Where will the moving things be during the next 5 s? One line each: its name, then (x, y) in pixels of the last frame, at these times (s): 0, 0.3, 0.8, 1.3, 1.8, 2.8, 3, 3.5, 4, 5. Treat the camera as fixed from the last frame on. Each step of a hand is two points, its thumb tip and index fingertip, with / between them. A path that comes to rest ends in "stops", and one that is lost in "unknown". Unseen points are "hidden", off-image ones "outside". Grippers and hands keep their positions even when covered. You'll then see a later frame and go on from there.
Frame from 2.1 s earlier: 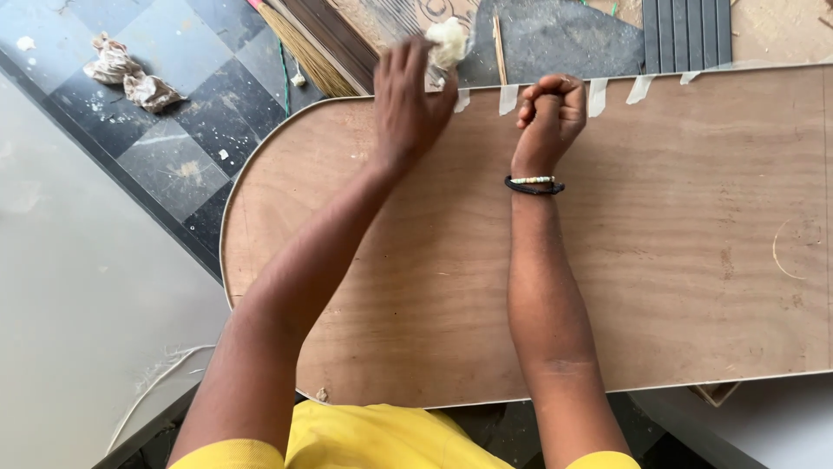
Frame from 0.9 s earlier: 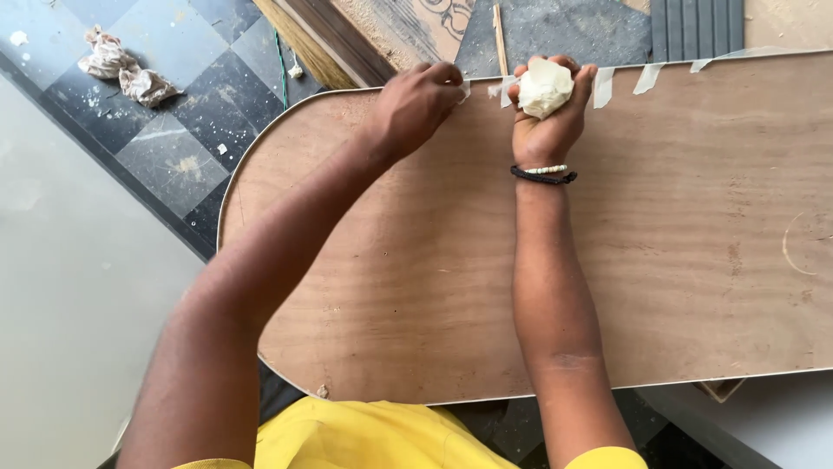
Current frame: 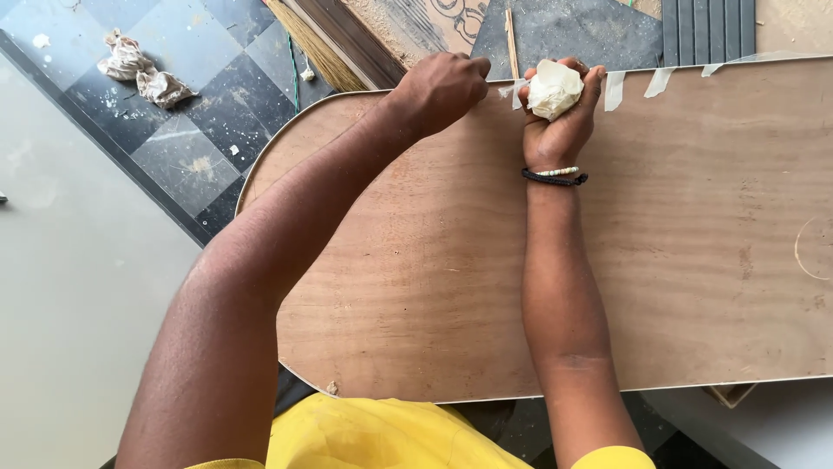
crumpled ball of masking tape: (554, 90) (556, 92) (560, 93) (562, 95) (557, 98) (557, 99) (556, 106) (523, 123) (491, 162) (486, 147)
strip of masking tape: hidden hidden hidden (480, 69) (477, 59) (471, 37) (477, 43) (476, 180) (474, 162) (468, 122)
left hand: (470, 86)/(464, 89) (472, 84)/(471, 83) (475, 95)/(472, 93) (470, 42)/(465, 49) (487, 67)/(453, 82) (464, 7)/(458, 22) (467, 14)/(465, 36) (463, 171)/(465, 167) (473, 146)/(436, 94) (472, 103)/(452, 86)
right hand: (608, 73)/(567, 63) (609, 74)/(569, 65) (614, 76)/(571, 66) (620, 80)/(573, 72) (615, 81)/(569, 73) (616, 85)/(574, 76) (612, 87)/(572, 76) (565, 92)/(528, 82) (503, 129)/(463, 109) (481, 141)/(463, 109)

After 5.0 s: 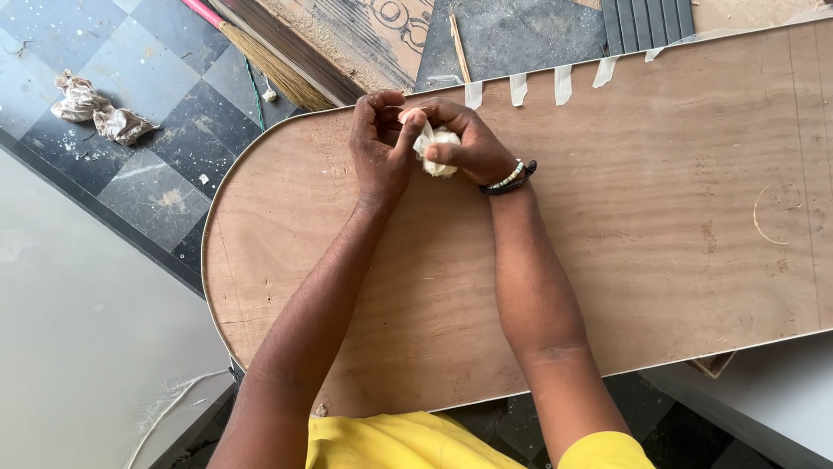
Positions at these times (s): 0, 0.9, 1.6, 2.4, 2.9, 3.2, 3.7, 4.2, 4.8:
crumpled ball of masking tape: (440, 151) (528, 100) (516, 98) (508, 99) (511, 97) (509, 98) (511, 99) (506, 101) (506, 108)
strip of masking tape: (472, 94) (472, 94) hidden hidden (474, 94) (473, 94) (470, 95) (467, 78) (458, 83)
left hand: (419, 112)/(399, 100) (460, 115)/(454, 109) (472, 91)/(458, 89) (463, 105)/(458, 95) (464, 111)/(463, 101) (467, 100)/(460, 93) (451, 89)/(450, 89) (458, 64)/(447, 63) (455, 53)/(444, 77)
right hand: (433, 146)/(411, 119) (561, 78)/(545, 67) (553, 72)/(530, 66) (540, 71)/(518, 67) (544, 69)/(520, 65) (543, 69)/(519, 64) (543, 70)/(521, 65) (537, 72)/(516, 67) (537, 79)/(518, 74)

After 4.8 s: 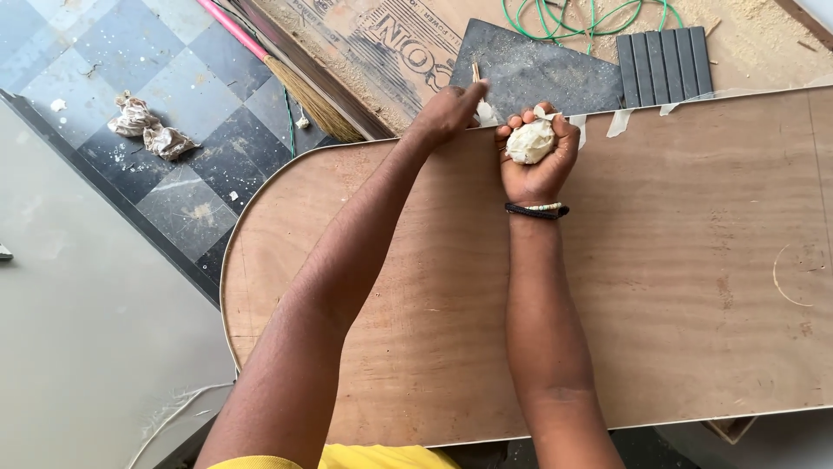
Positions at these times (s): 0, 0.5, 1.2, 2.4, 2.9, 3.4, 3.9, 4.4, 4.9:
crumpled ball of masking tape: (530, 141) (531, 142) (544, 144) (506, 151) (640, 157) (648, 151) stops
strip of masking tape: hidden hidden hidden hidden (532, 130) (539, 128) (533, 127) (538, 126) (525, 108)
left hand: (485, 84)/(473, 105) (485, 121)/(471, 122) (463, 113)/(457, 116) (501, 92)/(481, 90) (532, 145)/(512, 116) (532, 148)/(532, 141) (518, 113)/(520, 113) (530, 130)/(525, 128) (531, 115)/(517, 91)
right hand: (563, 116)/(545, 109) (563, 118)/(545, 110) (579, 122)/(563, 114) (524, 128)/(521, 90) (694, 155)/(676, 140) (718, 135)/(675, 130) (717, 132)/(676, 129) (714, 133)/(676, 130) (710, 132)/(671, 129)

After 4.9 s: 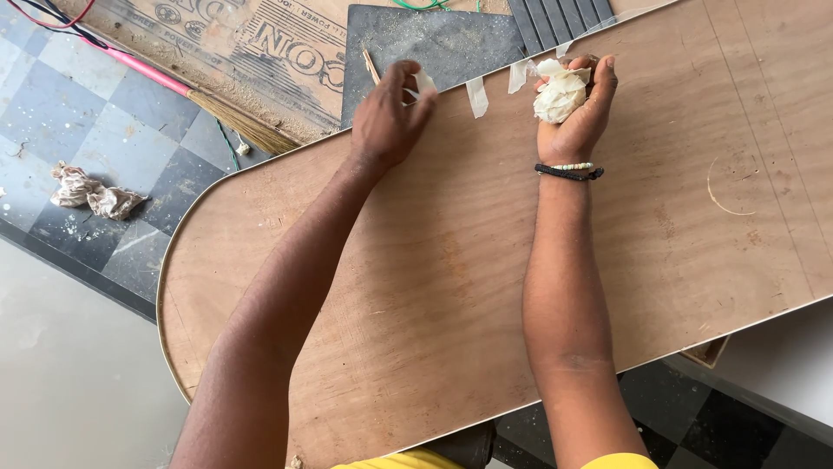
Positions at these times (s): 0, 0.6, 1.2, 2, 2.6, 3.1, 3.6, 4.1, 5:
crumpled ball of masking tape: (560, 95) (557, 97) (558, 98) (564, 101) (497, 123) (534, 100) (552, 100) stops
left hand: (433, 92)/(413, 70) (434, 84)/(422, 92) (436, 88)/(410, 94) (405, 58)/(400, 73) (430, 66)/(417, 65) (490, 143)/(459, 82) (472, 128)/(465, 104) (468, 107)/(456, 118) (471, 94)/(467, 99)
right hand: (617, 62)/(579, 68) (613, 64)/(576, 70) (614, 66)/(578, 73) (615, 66)/(583, 71) (523, 77)/(513, 60) (564, 76)/(549, 74) (569, 68)/(584, 49) (571, 66)/(579, 51) (566, 65)/(574, 53)

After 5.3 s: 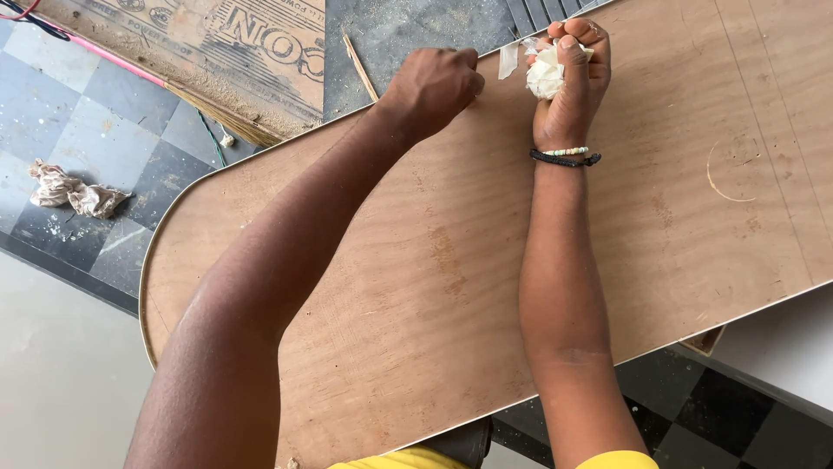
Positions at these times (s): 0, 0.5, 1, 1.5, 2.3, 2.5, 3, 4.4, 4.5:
crumpled ball of masking tape: (547, 74) (548, 71) (549, 72) (551, 71) (551, 74) (548, 75) (551, 73) (521, 88) (515, 90)
strip of masking tape: hidden (474, 94) (470, 85) (466, 76) (447, 51) (447, 49) hidden (477, 40) (480, 48)
left hand: (469, 84)/(456, 91) (475, 78)/(466, 87) (470, 96)/(463, 87) (447, 75)/(445, 59) (424, 11)/(439, 41) (464, 56)/(442, 70) (454, 58)/(423, 63) (469, 24)/(447, 13) (479, 30)/(455, 18)
right hand: (569, 39)/(572, 27) (572, 36)/(575, 24) (572, 37)/(572, 26) (575, 36)/(575, 26) (578, 38)/(572, 29) (573, 40)/(567, 29) (579, 41)/(570, 30) (527, 59)/(536, 17) (520, 62)/(519, 26)

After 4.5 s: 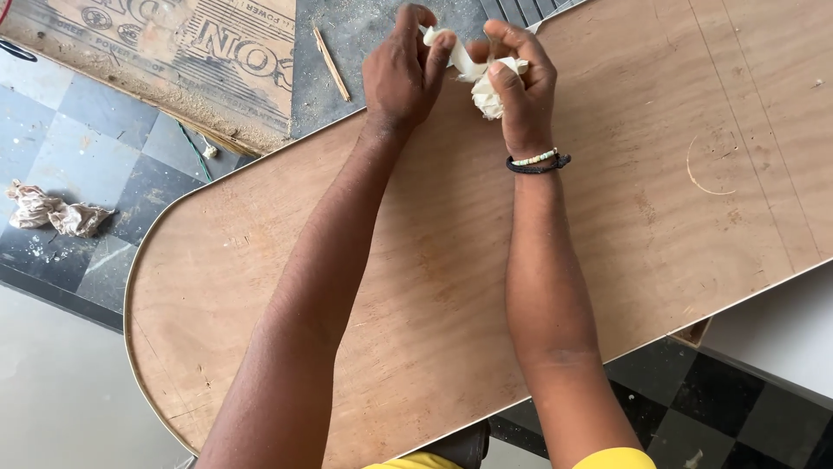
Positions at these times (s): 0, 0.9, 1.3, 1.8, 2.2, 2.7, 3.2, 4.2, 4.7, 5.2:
crumpled ball of masking tape: (492, 91) (540, 71) (538, 72) (537, 72) (538, 75) (537, 76) (538, 79) (546, 88) (533, 134) outside
strip of masking tape: (454, 52) (524, 16) (520, 15) (518, 16) (519, 18) (520, 22) (521, 22) (522, 33) (492, 96) hidden
strip of masking tape: hidden (492, 53) (485, 47) (477, 38) (466, 29) (456, 41) (461, 48) (315, 51) (251, 386) outside
left hand: (452, 33)/(428, 22) (477, 69)/(470, 77) (481, 68)/(479, 49) (496, 55)/(473, 43) (483, 34)/(459, 54) (470, 46)/(440, 53) (457, 40)/(436, 54) (296, 41)/(308, 53) (242, 378)/(241, 356) (320, 434)/(334, 367)
right hand: (494, 63)/(492, 28) (594, 37)/(557, 27) (591, 37)/(556, 26) (593, 37)/(557, 27) (594, 38)/(556, 28) (592, 43)/(556, 32) (594, 41)/(555, 33) (600, 52)/(563, 42) (563, 97)/(542, 102) outside/(271, 449)

